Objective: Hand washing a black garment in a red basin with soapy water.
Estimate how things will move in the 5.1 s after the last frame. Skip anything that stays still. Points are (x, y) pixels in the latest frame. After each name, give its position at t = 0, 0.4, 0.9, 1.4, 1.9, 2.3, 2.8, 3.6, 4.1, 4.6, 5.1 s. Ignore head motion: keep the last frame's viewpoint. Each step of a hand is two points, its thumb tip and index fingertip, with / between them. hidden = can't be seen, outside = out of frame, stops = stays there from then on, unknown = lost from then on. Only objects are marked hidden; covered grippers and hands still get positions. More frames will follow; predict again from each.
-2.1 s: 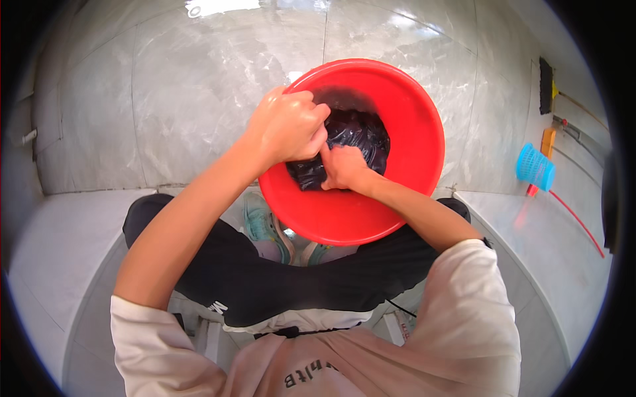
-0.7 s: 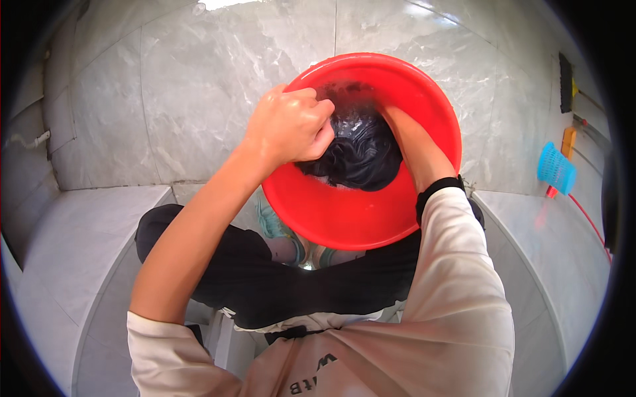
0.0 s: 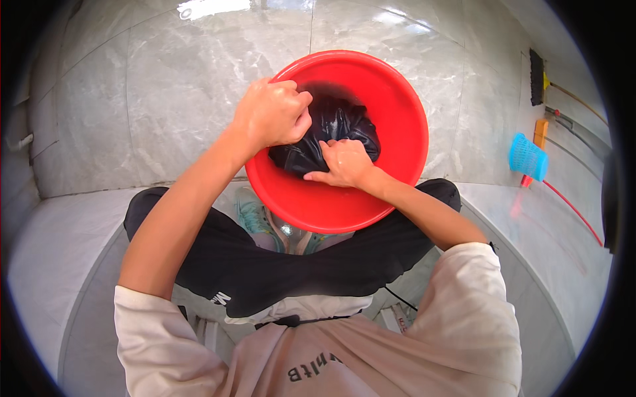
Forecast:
wet black garment: (328, 131) (333, 145) (317, 135) (324, 141) (324, 138) (320, 155) (334, 142) (334, 135) (319, 146) (331, 135) (334, 145)
right hand: (313, 172)/(331, 148) (297, 141)/(310, 131) (316, 81)/(319, 76) (325, 80)/(321, 79) (317, 82)/(314, 82) (302, 143)/(323, 123) (303, 158)/(308, 126) (322, 82)/(316, 83) (301, 108)/(299, 101) (306, 156)/(320, 149) (280, 155)/(278, 123)

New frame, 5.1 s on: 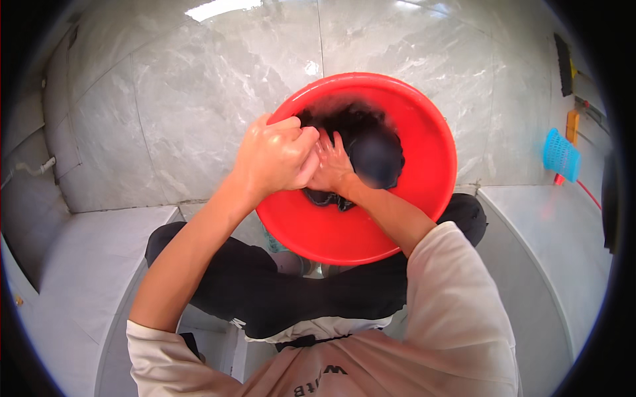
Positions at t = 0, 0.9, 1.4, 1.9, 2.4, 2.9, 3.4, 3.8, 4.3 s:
wet black garment: (358, 159) (341, 156) (341, 159) (342, 157) (361, 150) (337, 156) (342, 149) (345, 158) (345, 166)
left hand: (306, 141)/(303, 141) (311, 127)/(306, 128) (309, 124)/(302, 126) (315, 128)/(307, 127) (316, 138)/(310, 140) (308, 124)/(302, 124) (305, 129)/(298, 129) (316, 123)/(308, 122) (319, 120)/(311, 121)
right hand: (302, 173)/(297, 140) (314, 95)/(311, 92) (306, 99)/(301, 97) (332, 171)/(321, 142) (307, 167)/(305, 143) (327, 114)/(332, 95) (337, 86)/(331, 89) (334, 91)/(330, 94) (333, 132)/(334, 117)

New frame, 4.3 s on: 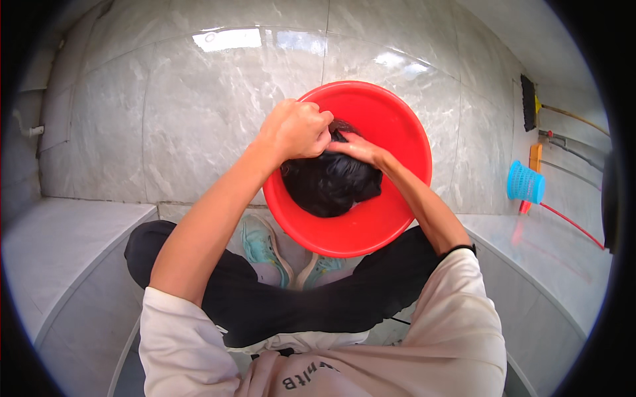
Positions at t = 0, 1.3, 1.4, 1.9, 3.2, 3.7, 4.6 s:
wet black garment: (332, 177) (318, 168) (321, 167) (338, 169) (331, 187) (325, 173) (331, 177)
left hand: (322, 123)/(315, 123) (306, 128)/(301, 127) (309, 125)/(303, 126) (321, 123)/(314, 123) (308, 139)/(306, 137) (312, 127)/(309, 126) (322, 124)/(318, 121)
right hand: (326, 142)/(325, 135) (338, 119)/(339, 117) (341, 118)/(339, 115) (326, 107)/(315, 110) (296, 158)/(299, 152) (322, 115)/(318, 114) (322, 189)/(329, 166)

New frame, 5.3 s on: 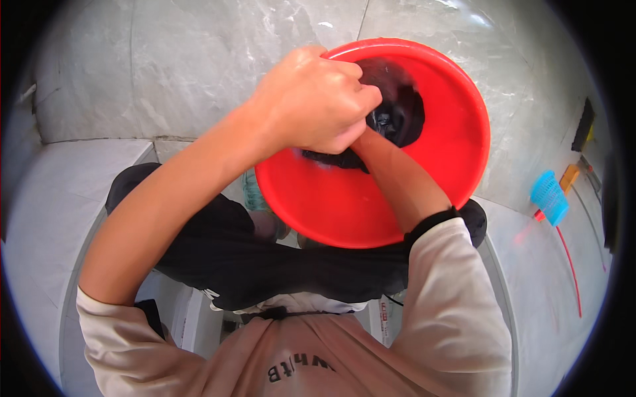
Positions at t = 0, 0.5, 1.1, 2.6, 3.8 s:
wet black garment: (378, 121) (351, 127) (348, 114) (354, 129) (373, 122)
left hand: (348, 100)/(342, 100) (356, 84)/(353, 78) (359, 75)/(352, 72) (369, 92)/(358, 84) (417, 90)/(412, 88)
right hand: (299, 107)/(300, 82) (325, 66)/(321, 60) (371, 56)/(363, 52) (336, 91)/(349, 79) (410, 52)/(402, 53)

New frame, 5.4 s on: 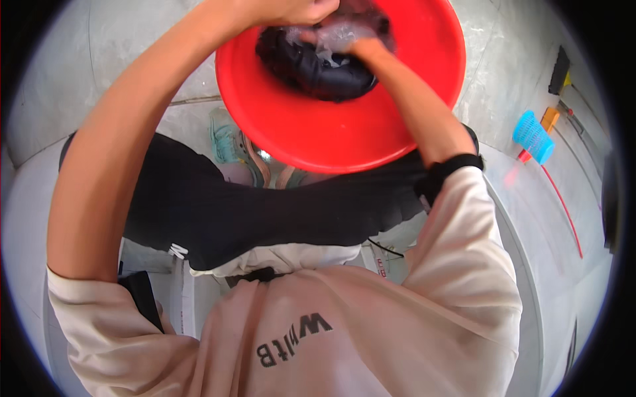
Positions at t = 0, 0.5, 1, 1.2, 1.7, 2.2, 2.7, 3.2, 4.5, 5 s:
wet black garment: (320, 62) (320, 56) (341, 55) (329, 58) (334, 53) (326, 63) (332, 68) (317, 74) (344, 45) (335, 49)
left hand: outside outside outside outside outside outside (325, 6)/(321, 1) outside (323, 70)/(315, 53) (312, 37)/(284, 13)
right hand: (309, 24)/(312, 5) outside outside/(325, 7) (335, 22)/(341, 34) (309, 82)/(328, 49) (311, 36)/(322, 24) (302, 74)/(309, 49) (309, 49)/(310, 33) (406, 205)/(403, 185) (382, 66)/(397, 66)

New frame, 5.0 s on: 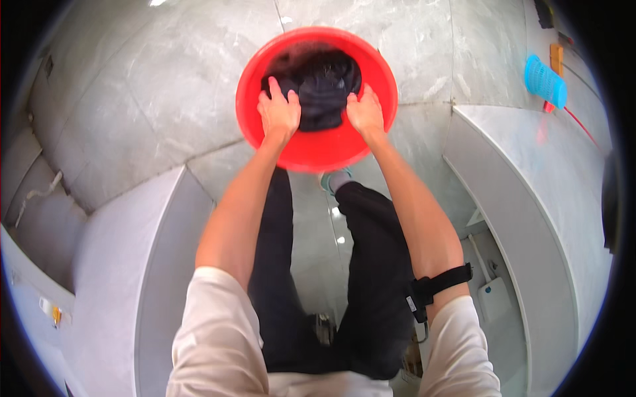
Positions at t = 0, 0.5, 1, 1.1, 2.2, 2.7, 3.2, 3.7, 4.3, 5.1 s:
wet black garment: (316, 89) (317, 113) (310, 116) (323, 111) (314, 100) (328, 118) (321, 112) (299, 112) (318, 89) (320, 120)
left hand: (296, 89)/(273, 77) (302, 84)/(286, 78) (318, 66)/(317, 73) (308, 62)/(304, 63) (315, 102)/(301, 90) (318, 98)/(316, 90) (324, 67)/(313, 63) (317, 66)/(309, 63) (318, 69)/(285, 72) (287, 104)/(306, 101)
right hand: (352, 89)/(370, 80) (315, 80)/(338, 64) (319, 63)/(323, 66) (312, 60)/(320, 58) (317, 98)/(326, 76) (330, 85)/(337, 76) (325, 56)/(328, 51) (328, 50)/(325, 43) (332, 122)/(333, 106) (363, 160)/(357, 130)

